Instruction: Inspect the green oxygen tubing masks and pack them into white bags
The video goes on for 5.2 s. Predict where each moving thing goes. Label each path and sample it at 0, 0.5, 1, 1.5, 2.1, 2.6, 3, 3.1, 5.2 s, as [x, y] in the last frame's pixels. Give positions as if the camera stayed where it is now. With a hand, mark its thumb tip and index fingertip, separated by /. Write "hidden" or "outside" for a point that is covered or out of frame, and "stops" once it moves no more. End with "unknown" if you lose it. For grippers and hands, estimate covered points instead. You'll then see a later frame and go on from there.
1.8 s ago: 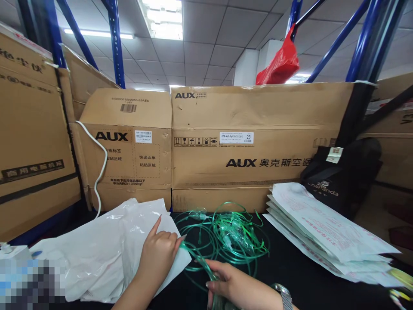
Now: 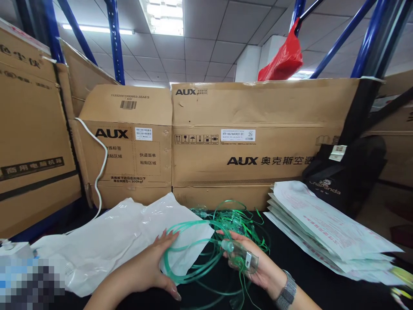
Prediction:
green oxygen mask with coiled tubing: [208, 252] [209, 252] [204, 254] [198, 259] [197, 253] [194, 254] [191, 255] stops
white bag with clear front: [176, 232] [173, 227] [171, 228] [176, 235] [179, 233] [180, 237] [178, 238] [178, 241] [181, 244]
left hand: [176, 294]/[179, 232] [185, 256]/[189, 233] [184, 242]/[189, 237] [197, 251]/[204, 235] [190, 243]/[192, 224] [197, 256]/[206, 232] [201, 260]/[210, 236] [203, 266]/[215, 242] [195, 243]/[194, 227]
right hand: [226, 243]/[220, 230] [223, 247]/[217, 231] [217, 251]/[215, 237] [208, 261]/[205, 250] [210, 252]/[206, 233] [209, 253]/[206, 233] [206, 261]/[199, 247] [206, 265]/[197, 260] unknown

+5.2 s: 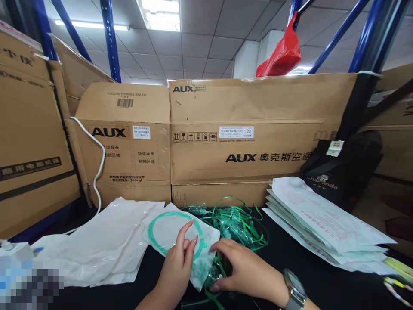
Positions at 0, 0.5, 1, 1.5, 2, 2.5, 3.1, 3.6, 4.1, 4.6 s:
green oxygen mask with coiled tubing: [190, 250] [190, 243] [186, 243] [183, 238] [188, 235] [188, 239] [180, 246] [177, 251] [178, 261] [177, 262]
white bag with clear front: [181, 241] [181, 239] [176, 240] [176, 234] [178, 237] [182, 237] [178, 246] [176, 252] [176, 262] [174, 262]
left hand: [195, 239]/[194, 224] [196, 246]/[197, 225] [195, 245]/[196, 223] [193, 242]/[194, 221] [187, 235]/[191, 229] [195, 241]/[202, 234] [217, 260]/[226, 263] [216, 262]/[222, 248] [217, 263]/[217, 236] [208, 258]/[216, 244]

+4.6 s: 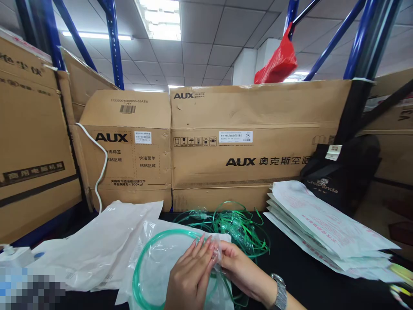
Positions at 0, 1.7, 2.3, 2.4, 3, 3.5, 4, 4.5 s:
green oxygen mask with coiled tubing: [177, 267] [182, 279] [208, 267] [206, 260] [207, 261] [210, 267] [202, 243] [192, 230]
white bag with clear front: [174, 267] [185, 279] [210, 265] [210, 260] [212, 261] [216, 267] [206, 243] [193, 230]
left hand: [208, 264]/[216, 249] [223, 283]/[230, 256] [193, 244]/[200, 243] [186, 237]/[191, 238] [187, 238]/[193, 237] [191, 242]/[198, 241] [179, 230]/[183, 229] [170, 224]/[170, 218]

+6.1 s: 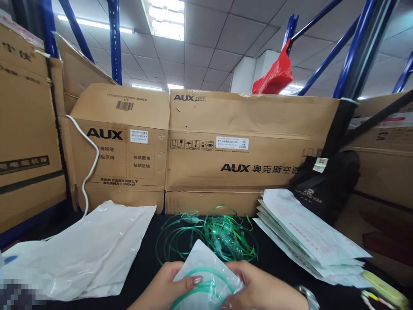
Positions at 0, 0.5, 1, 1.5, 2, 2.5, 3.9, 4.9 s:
white bag with clear front: [206, 280] [334, 201] [324, 230] [298, 218] stops
clear green oxygen mask: hidden hidden hidden hidden [217, 238] [223, 234] [197, 271] [187, 281]
left hand: [202, 274]/[204, 284] [201, 306]/[209, 271] [181, 284]/[204, 266] [159, 248]/[160, 230] [172, 252]/[175, 233] [185, 259]/[195, 254] [197, 258]/[193, 269] [196, 262]/[183, 266]
right hand: [227, 306]/[215, 287] [374, 251]/[353, 220] [374, 253]/[345, 235] outside/[213, 284] [207, 264]/[199, 259] [224, 239]/[224, 226] [217, 234]/[211, 236] [208, 227]/[204, 220]

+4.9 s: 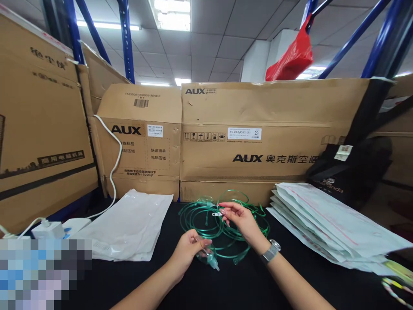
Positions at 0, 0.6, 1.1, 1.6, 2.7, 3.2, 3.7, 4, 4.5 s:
clear green oxygen mask: [206, 254] [207, 241] [212, 239] [210, 229] [217, 228] [215, 225] [212, 228] [212, 227] [215, 226]
small metal nose clip: [217, 214] [224, 221] [229, 228] [217, 230] [220, 234] [217, 235] [223, 227] [217, 233] [216, 232]
left hand: [214, 240]/[202, 243] [210, 225]/[202, 234] [207, 222]/[199, 233] [207, 224]/[203, 223] [213, 227]/[214, 232] [210, 223]/[212, 225] [208, 227]/[209, 225] [206, 226]/[208, 223] [210, 226]/[216, 225]
right hand: [224, 211]/[220, 206] [225, 238]/[222, 243] [230, 227]/[230, 233] [222, 231]/[221, 237] [223, 231]/[225, 238] [219, 232]/[222, 241] [228, 224]/[229, 233] [222, 231]/[224, 238] [220, 232]/[222, 239]

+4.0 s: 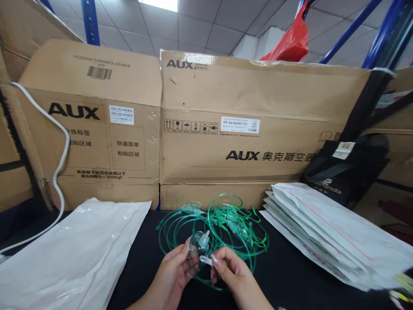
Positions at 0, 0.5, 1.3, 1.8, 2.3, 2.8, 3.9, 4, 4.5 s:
clear green oxygen mask: [199, 248] [204, 250] [209, 250] [207, 249] [207, 249] [207, 250] [208, 251] stops
left hand: [192, 245]/[194, 241] [197, 248]/[204, 245] [202, 259]/[202, 249] [205, 259]/[205, 259] [203, 256]/[210, 254] [206, 257]/[209, 260] [208, 260]/[207, 267] [205, 256]/[207, 262] [202, 251]/[209, 257]
right hand: [214, 258]/[215, 266] [211, 258]/[212, 266] [214, 259]/[217, 261] [217, 255]/[217, 256] [220, 256]/[217, 258] [218, 257]/[218, 269] [214, 260]/[216, 266] [217, 257]/[218, 265] [218, 252]/[222, 264]

